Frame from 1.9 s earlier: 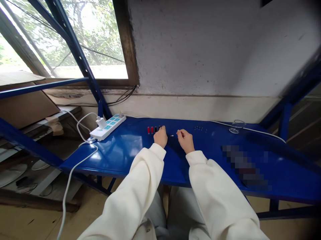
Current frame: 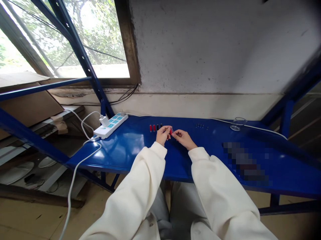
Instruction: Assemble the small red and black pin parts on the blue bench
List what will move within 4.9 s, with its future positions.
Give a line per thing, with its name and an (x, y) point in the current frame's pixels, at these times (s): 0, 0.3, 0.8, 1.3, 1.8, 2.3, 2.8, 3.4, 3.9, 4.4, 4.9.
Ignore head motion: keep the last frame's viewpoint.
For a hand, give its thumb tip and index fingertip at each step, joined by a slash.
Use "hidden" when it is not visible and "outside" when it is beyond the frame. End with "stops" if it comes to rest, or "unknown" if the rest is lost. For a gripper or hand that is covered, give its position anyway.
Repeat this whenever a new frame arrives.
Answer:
red plastic sleeve: (171, 131) (171, 132) (170, 132) (171, 134) (182, 126) stops
black plastic sleeve: (161, 126) (161, 126) (161, 126) (161, 126) (161, 126) (161, 126) (161, 126) (161, 126) (164, 127) (168, 127) (172, 128)
small metal pin: (174, 133) hidden hidden hidden hidden hidden hidden (185, 123) stops
left hand: (171, 127)/(172, 128) (171, 128)/(172, 128) (170, 129)/(171, 130) (169, 131)/(170, 130) (171, 131)/(171, 131) (174, 134)/(175, 134) (174, 135)/(175, 134) (174, 136)/(176, 134) (166, 133)/(162, 122) (165, 131)/(162, 123) (169, 128)/(169, 127)
right hand: (172, 134)/(174, 136) (171, 135)/(174, 137) (171, 136)/(173, 137) (170, 138)/(173, 139) (181, 127)/(182, 129) (181, 126)/(183, 127) (181, 127)/(183, 127) (184, 128)/(183, 128) (184, 129)/(186, 127) (177, 131)/(175, 132) (179, 128)/(179, 132)

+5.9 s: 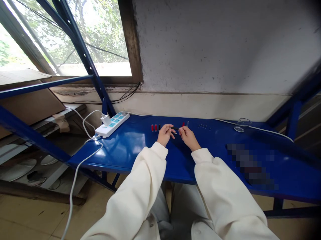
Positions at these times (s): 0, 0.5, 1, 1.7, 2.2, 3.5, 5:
black plastic sleeve: (176, 129) (175, 128) (174, 127) (172, 127) (172, 126) (173, 129) (182, 126)
small metal pin: hidden hidden hidden (178, 127) (176, 128) (190, 125) (187, 126)
left hand: (174, 128)/(173, 127) (172, 127)/(172, 126) (171, 126)/(171, 126) (169, 124)/(169, 126) (174, 127)/(172, 126) (176, 130)/(175, 131) (184, 129)/(181, 128)
right hand: (181, 128)/(180, 133) (180, 130)/(179, 132) (180, 129)/(179, 130) (182, 129)/(181, 127) (179, 131)/(176, 128) (187, 128)/(188, 129) (187, 130)/(187, 130)

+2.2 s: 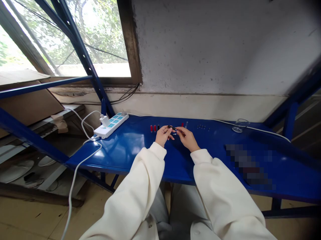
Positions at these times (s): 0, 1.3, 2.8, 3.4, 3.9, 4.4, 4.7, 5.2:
black plastic sleeve: (171, 127) (171, 129) (181, 127) stops
black plastic sleeve: (159, 127) (159, 127) (159, 127) (159, 127) (159, 127) (163, 129) (166, 129) (173, 130)
small metal pin: (175, 129) (188, 126) stops
left hand: (172, 128)/(171, 127) (175, 130)/(174, 132) (182, 129)/(180, 129) (182, 130)/(180, 128) (169, 130)/(166, 121) (162, 131)/(158, 123) (163, 128)/(166, 127) (172, 129)/(173, 127)
right hand: (178, 132)/(175, 129) (186, 129)/(187, 130) (186, 130)/(186, 131) (185, 130)/(186, 131) (186, 130)/(188, 134) (176, 132)/(181, 140) (176, 131)/(179, 138) (178, 128)/(177, 134)

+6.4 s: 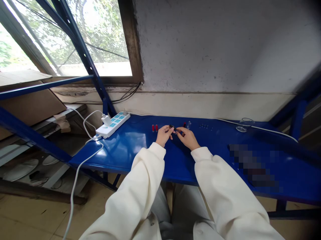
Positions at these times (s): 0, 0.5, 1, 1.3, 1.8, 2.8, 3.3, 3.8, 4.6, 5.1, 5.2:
black plastic sleeve: (172, 127) (168, 127) (171, 127) (172, 127) (182, 129) stops
red plastic sleeve: (156, 127) (156, 127) (156, 127) (156, 127) (156, 127) (156, 127) (162, 128) (167, 130) (174, 128) stops
small metal pin: (175, 129) (185, 130) (188, 128) stops
left hand: (175, 128)/(174, 128) (172, 127)/(170, 127) (175, 129)/(172, 130) (175, 129)/(174, 130) (185, 131)/(183, 132) (184, 132)/(180, 127) (162, 130)/(156, 122) (164, 127)/(166, 128) (171, 125)/(172, 126) (174, 128)/(175, 127) (174, 127)/(174, 128)
right hand: (178, 133)/(176, 130) (186, 135)/(186, 134) (190, 132)/(191, 133) (188, 132)/(189, 133) (189, 132)/(189, 133) (188, 132)/(190, 133) (183, 132)/(184, 135) (181, 131)/(182, 135) (179, 131)/(178, 128) stops

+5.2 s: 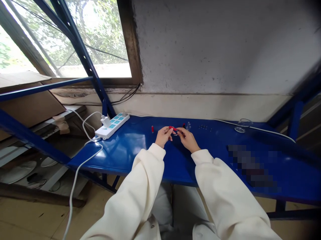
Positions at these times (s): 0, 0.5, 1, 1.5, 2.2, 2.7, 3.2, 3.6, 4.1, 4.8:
red plastic sleeve: (173, 128) (170, 128) (168, 127) (182, 131) stops
red plastic sleeve: (152, 129) (152, 129) (152, 129) (152, 129) (152, 129) (152, 129) (152, 129) (157, 127) (174, 130) (172, 127)
small metal pin: hidden (174, 131) (183, 126) (188, 130) stops
left hand: (174, 128)/(173, 129) (173, 129)/(171, 130) (169, 127)/(168, 128) (184, 133)/(183, 133) stops
right hand: (179, 133)/(176, 130) (178, 134)/(175, 132) (184, 130)/(183, 130) (190, 134)/(191, 135) (187, 135)/(189, 135) (188, 135)/(190, 135) (184, 134)/(188, 142) (177, 133)/(180, 140) (178, 132)/(177, 135) (178, 133)/(175, 129)

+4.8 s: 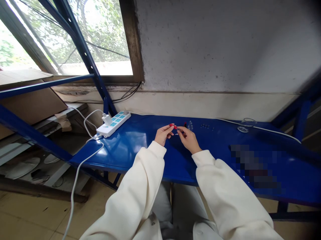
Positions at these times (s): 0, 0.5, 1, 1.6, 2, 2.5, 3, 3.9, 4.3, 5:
red plastic sleeve: (174, 126) (176, 128) (185, 133) (186, 132) (186, 131) (187, 132) (184, 131) (180, 131) (160, 125) (154, 126)
small metal pin: (178, 129) (184, 127) (189, 131) (190, 132) (190, 133) hidden hidden hidden (178, 134) (190, 132)
left hand: (174, 127)/(175, 125) (180, 128)/(178, 127) (187, 135)/(185, 135) (187, 136)/(188, 131) (185, 132)/(185, 132) (184, 131)/(185, 129) (188, 133)/(192, 127) (184, 133)/(183, 135) (162, 129)/(160, 130) (155, 129)/(152, 130)
right hand: (179, 132)/(177, 128) (185, 131)/(185, 131) (190, 136)/(191, 137) (190, 137)/(191, 137) (190, 137)/(191, 137) (189, 138)/(189, 138) (188, 135)/(189, 135) (183, 135)/(184, 136) (182, 135)/(181, 136) (191, 135)/(190, 137)

